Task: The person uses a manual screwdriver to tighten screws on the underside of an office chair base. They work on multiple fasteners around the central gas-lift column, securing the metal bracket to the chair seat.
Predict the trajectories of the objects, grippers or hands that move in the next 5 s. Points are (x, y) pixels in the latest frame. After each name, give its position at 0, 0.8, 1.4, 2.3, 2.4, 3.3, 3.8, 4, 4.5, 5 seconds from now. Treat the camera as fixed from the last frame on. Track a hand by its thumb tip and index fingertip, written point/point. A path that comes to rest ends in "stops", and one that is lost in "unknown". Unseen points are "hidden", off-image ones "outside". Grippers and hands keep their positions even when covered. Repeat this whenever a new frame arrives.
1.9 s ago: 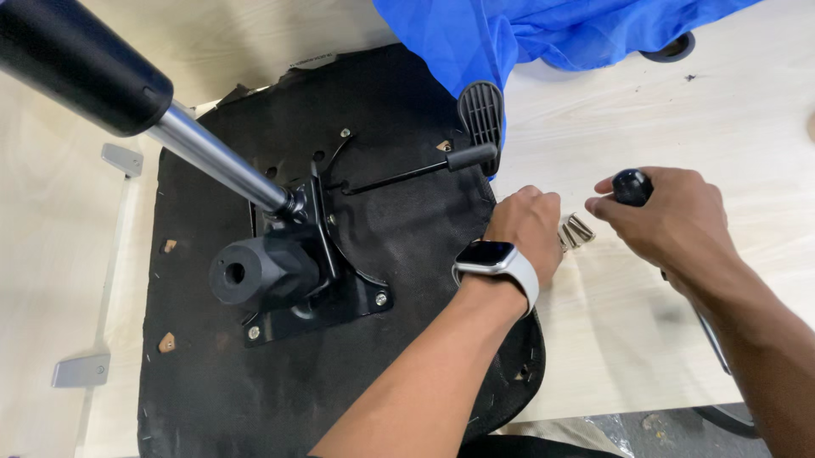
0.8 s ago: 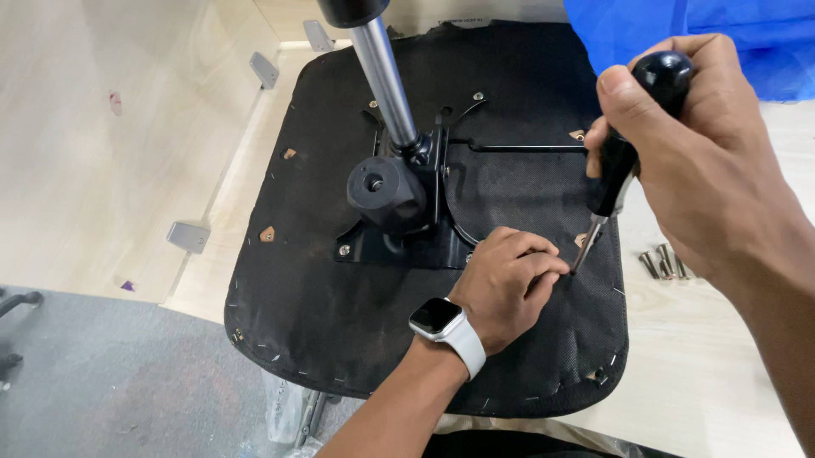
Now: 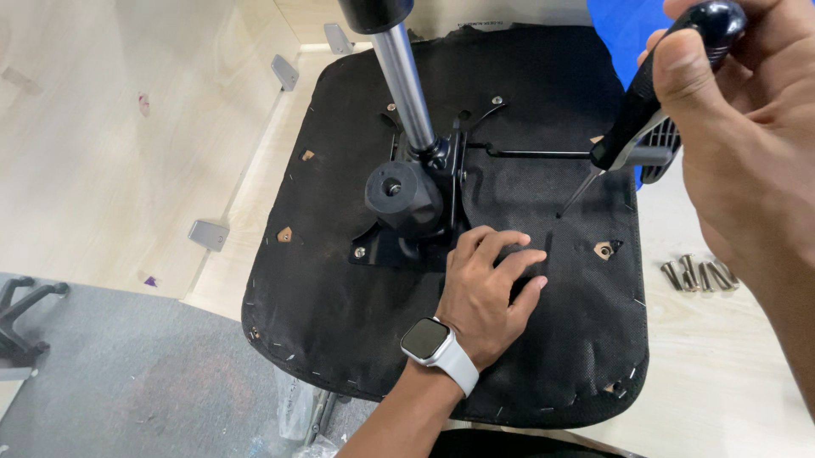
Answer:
black-handled screwdriver: (634, 117) (618, 79) (621, 58) (596, 33) (589, 45) (534, 180) (516, 189) (512, 191) (516, 192) (483, 195)
left hand: (540, 285)/(538, 258) (557, 269)/(543, 215) (552, 272)/(549, 243) (539, 269)/(533, 243) (526, 274)/(525, 247) (511, 283)/(493, 251) (503, 277)/(498, 258) stops
right hand: (668, 58)/(676, 36) (681, 5)/(661, 26) outside outside outside/(624, 8) (532, 151)/(550, 121) (504, 172)/(530, 119) (498, 176)/(528, 118) (501, 181)/(531, 119) (481, 198)/(490, 142)

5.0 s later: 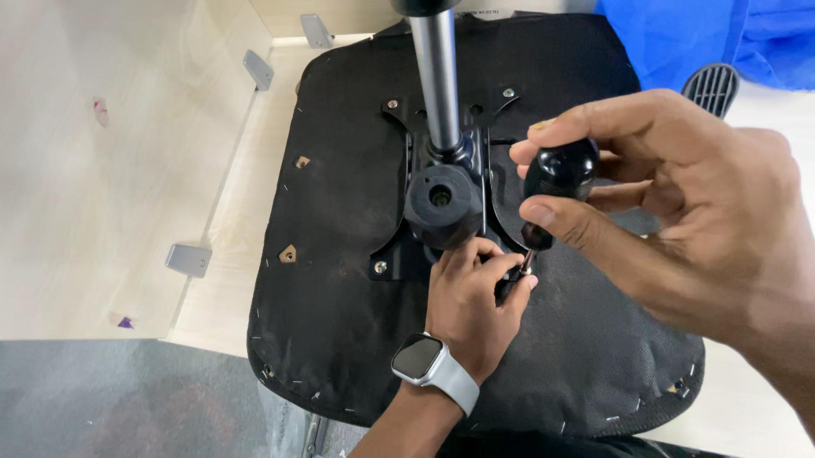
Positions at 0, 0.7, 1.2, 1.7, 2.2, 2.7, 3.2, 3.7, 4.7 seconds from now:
black-handled screwdriver: (550, 201) (546, 196) (566, 190) (572, 181) (570, 189) (555, 198) (541, 199) (558, 196) (527, 199)
right hand: (546, 205)/(558, 139) (575, 187)/(549, 131) (562, 191)/(570, 139) (594, 170)/(597, 83) (581, 197)/(589, 131) (562, 204)/(564, 137) (573, 186)/(542, 137) (546, 201)/(561, 145) (537, 211)/(536, 154)

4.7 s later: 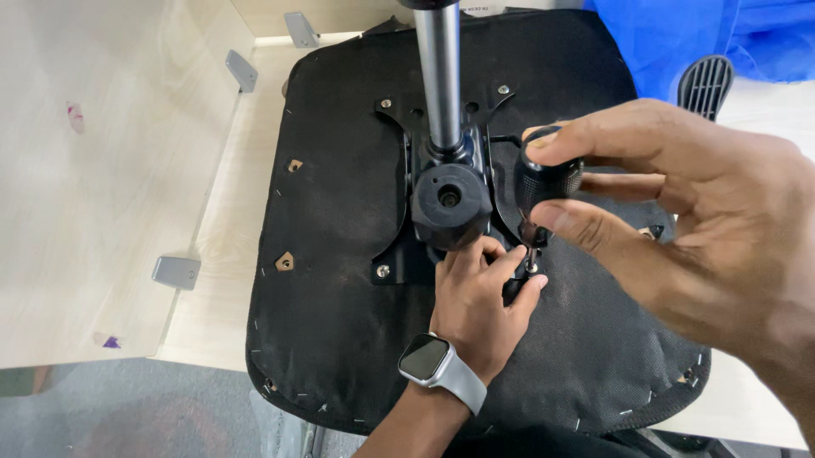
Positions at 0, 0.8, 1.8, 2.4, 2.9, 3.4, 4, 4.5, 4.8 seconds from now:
black-handled screwdriver: (544, 197) (520, 188) (552, 196) (562, 197) (566, 203) (571, 207) (573, 205) (556, 210) (548, 218)
right hand: (554, 210)/(552, 151) (513, 211)/(515, 155) (576, 178)/(561, 123) (586, 183)/(592, 120) (572, 184)/(577, 128) (550, 201)/(580, 144) (544, 207)/(571, 143) (573, 205)/(571, 143) (531, 212)/(541, 162)

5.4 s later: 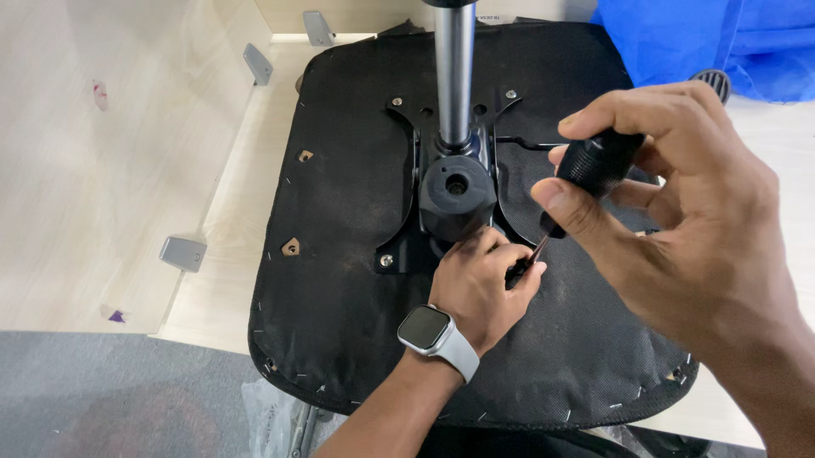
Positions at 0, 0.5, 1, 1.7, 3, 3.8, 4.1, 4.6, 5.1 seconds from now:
black-handled screwdriver: (577, 186) (576, 180) (556, 186) (558, 185) (565, 190) (561, 188) (564, 190) (564, 190) (573, 189)
right hand: (553, 186)/(577, 127) (604, 173)/(609, 101) (562, 193)/(571, 116) (566, 179)/(580, 106) (566, 183)/(566, 137) (563, 187)/(578, 125) (576, 182)/(578, 121) (577, 175)/(577, 124) (554, 179)/(577, 120)

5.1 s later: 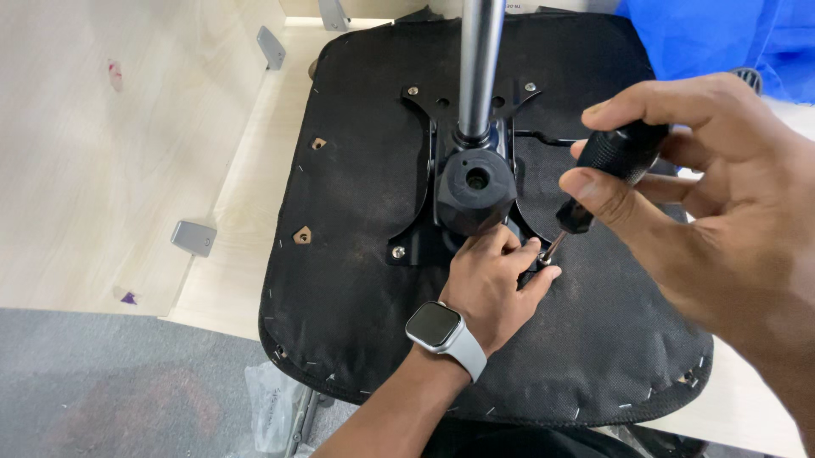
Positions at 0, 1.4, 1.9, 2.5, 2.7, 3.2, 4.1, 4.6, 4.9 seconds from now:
black-handled screwdriver: (596, 184) (595, 180) (594, 178) (591, 172) (584, 173) (583, 171) (581, 174) (577, 178) (577, 179)
right hand: (576, 174)/(604, 113) (579, 173)/(613, 115) (605, 172)/(610, 109) (621, 152)/(617, 92) (574, 170)/(592, 108) (606, 157)/(585, 101) (555, 176)/(577, 106) (557, 180)/(573, 120) (579, 167)/(570, 103)

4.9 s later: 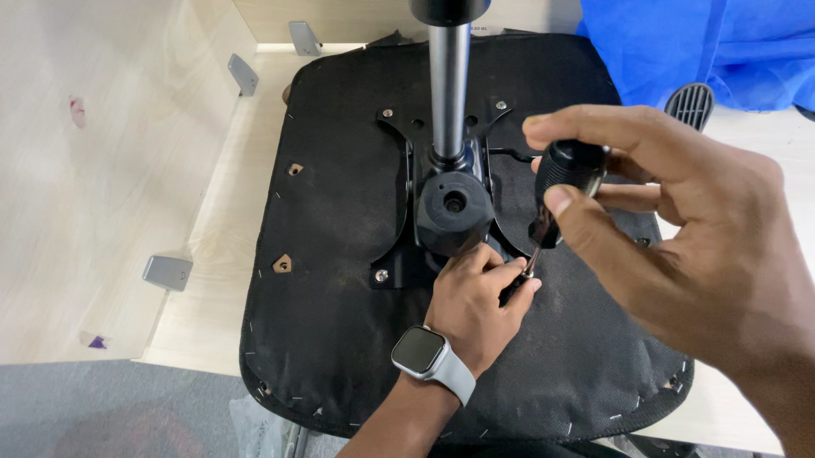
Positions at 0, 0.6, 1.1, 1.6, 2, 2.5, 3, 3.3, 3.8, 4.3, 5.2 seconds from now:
black-handled screwdriver: (558, 204) (567, 199) (569, 200) (560, 197) (558, 198) (561, 197) (569, 195) (564, 192) (578, 194) (563, 195) (580, 198)
right hand: (559, 192)/(546, 132) (556, 195)/(562, 136) (541, 202)/(561, 146) (577, 184)/(568, 122) (559, 192)/(563, 137) (545, 197)/(561, 141) (576, 186)/(583, 118) (557, 192)/(582, 114) (558, 198)/(589, 136) (584, 183)/(580, 122) (556, 200)/(587, 146)

